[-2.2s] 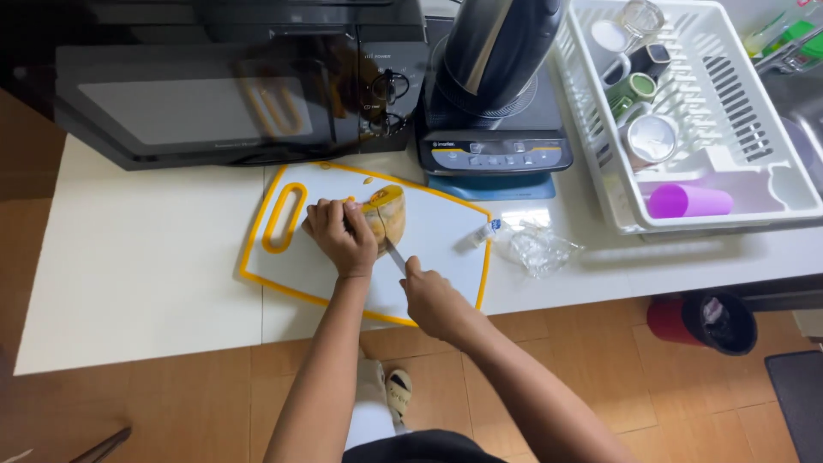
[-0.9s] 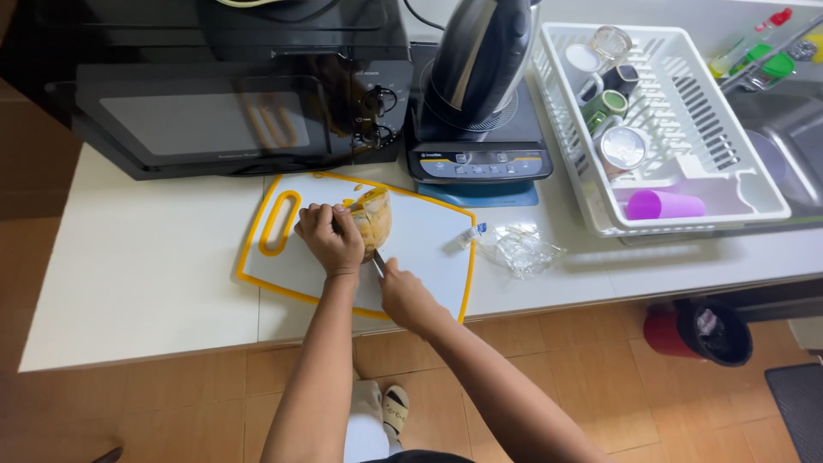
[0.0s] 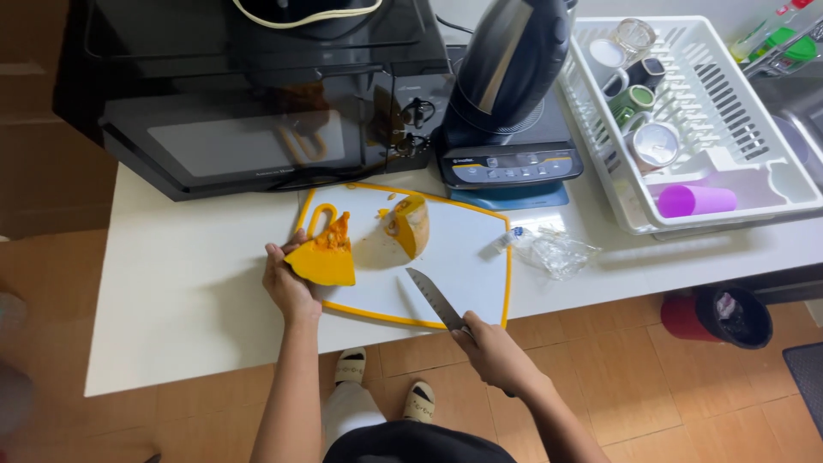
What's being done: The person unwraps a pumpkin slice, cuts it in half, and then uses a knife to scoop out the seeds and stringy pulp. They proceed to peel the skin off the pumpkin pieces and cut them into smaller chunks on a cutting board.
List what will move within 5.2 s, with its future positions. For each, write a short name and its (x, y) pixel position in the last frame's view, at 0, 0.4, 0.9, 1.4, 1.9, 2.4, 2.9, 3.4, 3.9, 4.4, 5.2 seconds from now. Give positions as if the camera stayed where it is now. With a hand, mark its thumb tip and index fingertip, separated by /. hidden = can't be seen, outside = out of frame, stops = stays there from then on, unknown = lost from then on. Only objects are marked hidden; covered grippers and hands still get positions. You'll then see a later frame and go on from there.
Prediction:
kitchen knife: (445, 310) (486, 306) (427, 303) (455, 295) (472, 271) (504, 281) (454, 259) (458, 263) (445, 247) (458, 243) (483, 260)
pumpkin wedge: (324, 257) (346, 259) stops
pumpkin wedge: (408, 225) (408, 225) (417, 228) (414, 232) (412, 219) (411, 226) (423, 266) (420, 265) (420, 265) (414, 248) (416, 244)
left hand: (268, 247)/(296, 247) (308, 246)/(325, 240) (429, 249)/(431, 197) (422, 246)/(419, 201) (428, 241)/(400, 176) (372, 213)/(428, 212) (416, 248)/(437, 261) (435, 257)/(415, 262) (438, 258)/(416, 265) (386, 234)/(423, 235) (388, 227)/(420, 218)
right hand: (453, 331)/(468, 340) (489, 324)/(491, 334) (438, 332)/(445, 324) (475, 319)/(476, 310) (500, 293)/(496, 290) (514, 299)/(506, 307) (470, 310)/(475, 283) (470, 302)/(475, 285) (455, 285)/(462, 281) (464, 268)/(470, 276) (492, 271)/(479, 274)

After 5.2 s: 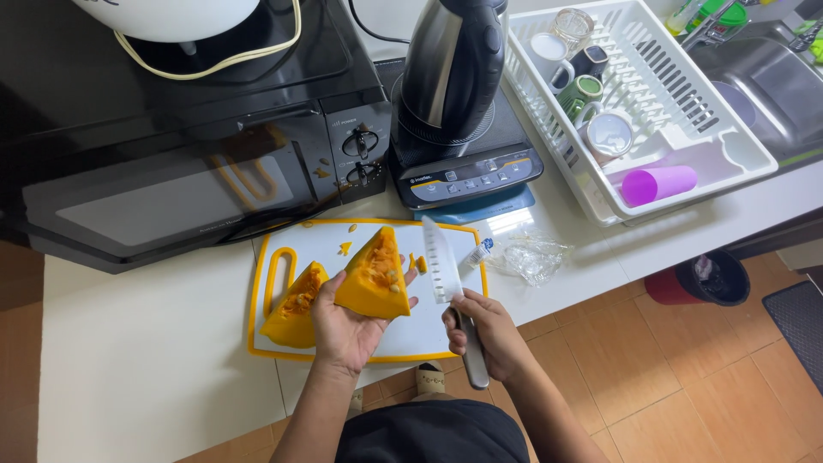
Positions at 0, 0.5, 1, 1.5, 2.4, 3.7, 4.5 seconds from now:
kitchen knife: (449, 283) (476, 271) (451, 272) (446, 271) (404, 319) (418, 328) (421, 319)
pumpkin wedge: (375, 279) (373, 277) (385, 273) (384, 278) (400, 278) (380, 290) (379, 284)
left hand: (341, 270)/(377, 249) (342, 279)/(354, 255) (399, 285)/(375, 252) (379, 264)/(374, 247) (372, 265)/(395, 235) (354, 271)/(391, 262) (344, 278)/(366, 256)
right hand: (459, 292)/(447, 298) (477, 295)/(484, 301) (450, 315)/(445, 294) (455, 316)/(460, 291) (445, 341)/(433, 307) (462, 346)/(448, 315) (451, 342)/(442, 312)

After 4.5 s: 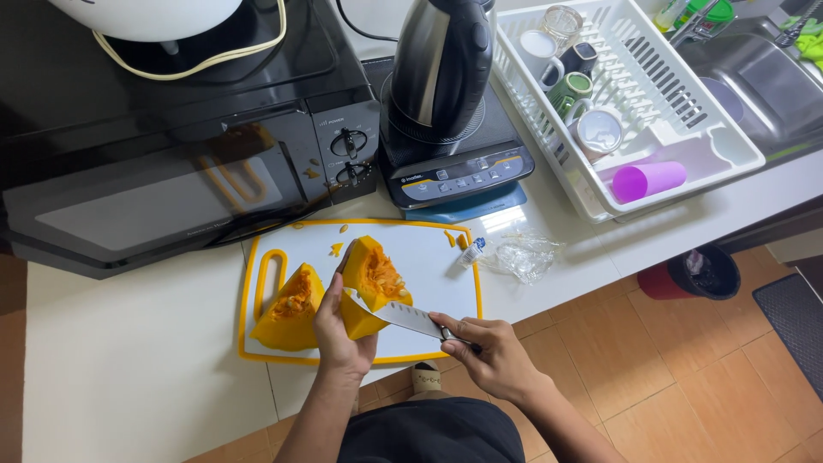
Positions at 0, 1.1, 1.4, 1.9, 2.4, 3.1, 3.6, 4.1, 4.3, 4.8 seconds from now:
kitchen knife: (414, 320) (387, 311) (387, 306) (386, 292) (400, 285) (388, 288) (406, 271) (389, 286) (419, 260) (433, 268)
pumpkin wedge: (372, 286) (365, 284) (374, 315) (383, 311) (384, 305) (384, 309) (387, 303) (383, 305) (403, 310) (389, 305)
chunk of pumpkin pulp and seeds: hidden (375, 267) (382, 276) (397, 273) (406, 276) (405, 269) (405, 269) (405, 269) (408, 238) (414, 225)
left hand: (337, 281)/(359, 258) (311, 292)/(352, 266) (327, 289)/(367, 267) (335, 282)/(369, 267) (349, 274)/(394, 278) (348, 282)/(383, 279) (351, 278)/(393, 282) (349, 275)/(386, 279) (368, 290)/(401, 287) (355, 280)/(387, 284)
right hand: (444, 344)/(435, 313) (422, 339)/(413, 304) (423, 330)/(415, 297) (422, 316)/(417, 284) (437, 308)/(422, 308) (417, 314)/(417, 293) (434, 285)/(431, 307) (418, 311)/(415, 289) (435, 286)/(430, 273) (453, 290)/(443, 293)

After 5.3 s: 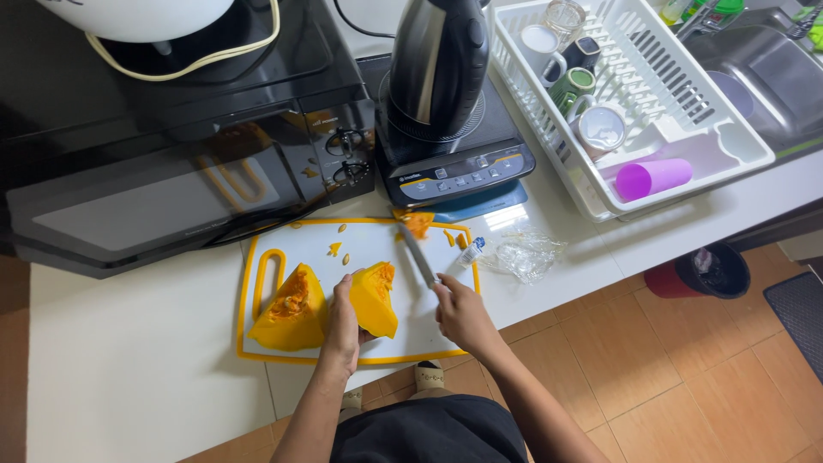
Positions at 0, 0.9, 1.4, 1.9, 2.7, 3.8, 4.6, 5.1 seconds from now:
kitchen knife: (422, 262) (440, 262) (436, 260) (427, 260) (417, 252) (411, 271) (435, 280) (426, 312)
pumpkin wedge: (373, 300) (405, 291) (401, 281) (399, 280) stops
chunk of pumpkin pulp and seeds: (415, 224) (459, 224) stops
left hand: (343, 278)/(369, 276) (390, 270)/(388, 275) (381, 258)/(374, 258) (382, 257)/(377, 260) (379, 259)/(375, 260) (364, 259)/(369, 253) (382, 264)/(376, 251) (365, 266)/(377, 265)
right hand: (430, 288)/(427, 280) (457, 290)/(449, 299) (443, 291)/(443, 298) (434, 289)/(440, 296) (424, 275)/(427, 286) (411, 296)/(412, 308) (450, 301)/(454, 315) (441, 340)/(452, 341)

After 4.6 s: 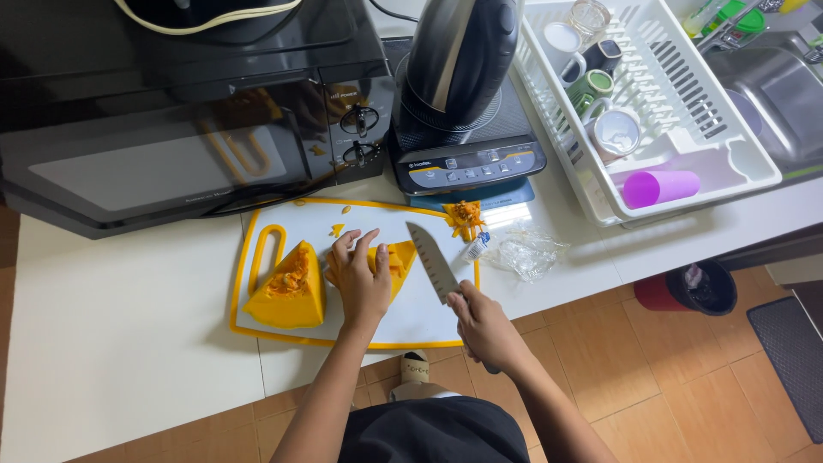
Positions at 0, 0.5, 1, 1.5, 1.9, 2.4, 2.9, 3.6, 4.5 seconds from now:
kitchen knife: (437, 269) (424, 301) (424, 299) (430, 298) (419, 306) (415, 301) (427, 294) (411, 292) (421, 292)
left hand: (385, 248)/(378, 234) (367, 248)/(378, 248) stops
right hand: (451, 291)/(452, 305) (436, 330)/(447, 332) (438, 331)/(449, 334) (443, 334)/(454, 331) (439, 348)/(451, 342) (434, 346)/(445, 337) (445, 330)/(456, 325) (429, 331)/(438, 321) (442, 325)/(456, 320)

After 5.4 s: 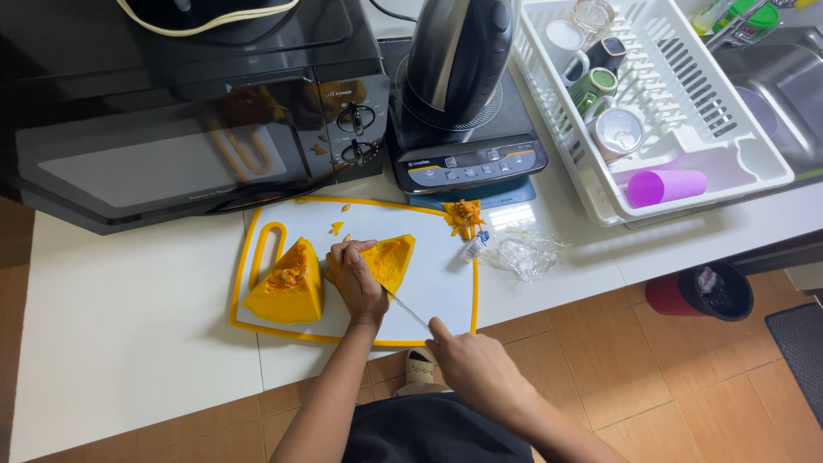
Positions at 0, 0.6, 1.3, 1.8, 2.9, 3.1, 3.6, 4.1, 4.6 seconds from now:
kitchen knife: (410, 311) (423, 300) (423, 261) (418, 262) (392, 240) (397, 246) (388, 243) (374, 245) (402, 244)
left hand: (358, 253)/(377, 249) (367, 250)/(374, 250) (374, 250)/(372, 246) (372, 255)/(359, 236) (370, 255)/(350, 233) (368, 256)/(350, 234) (368, 256)/(350, 234) (395, 258)/(358, 238) (371, 254)/(363, 246)
right hand: (431, 348)/(442, 337) (440, 330)/(452, 325) (438, 279)/(444, 290) (433, 274)/(437, 290) (408, 250)/(412, 268) (412, 257)/(417, 274) (405, 250)/(407, 269) (405, 285)/(410, 275) (416, 261)/(422, 269)

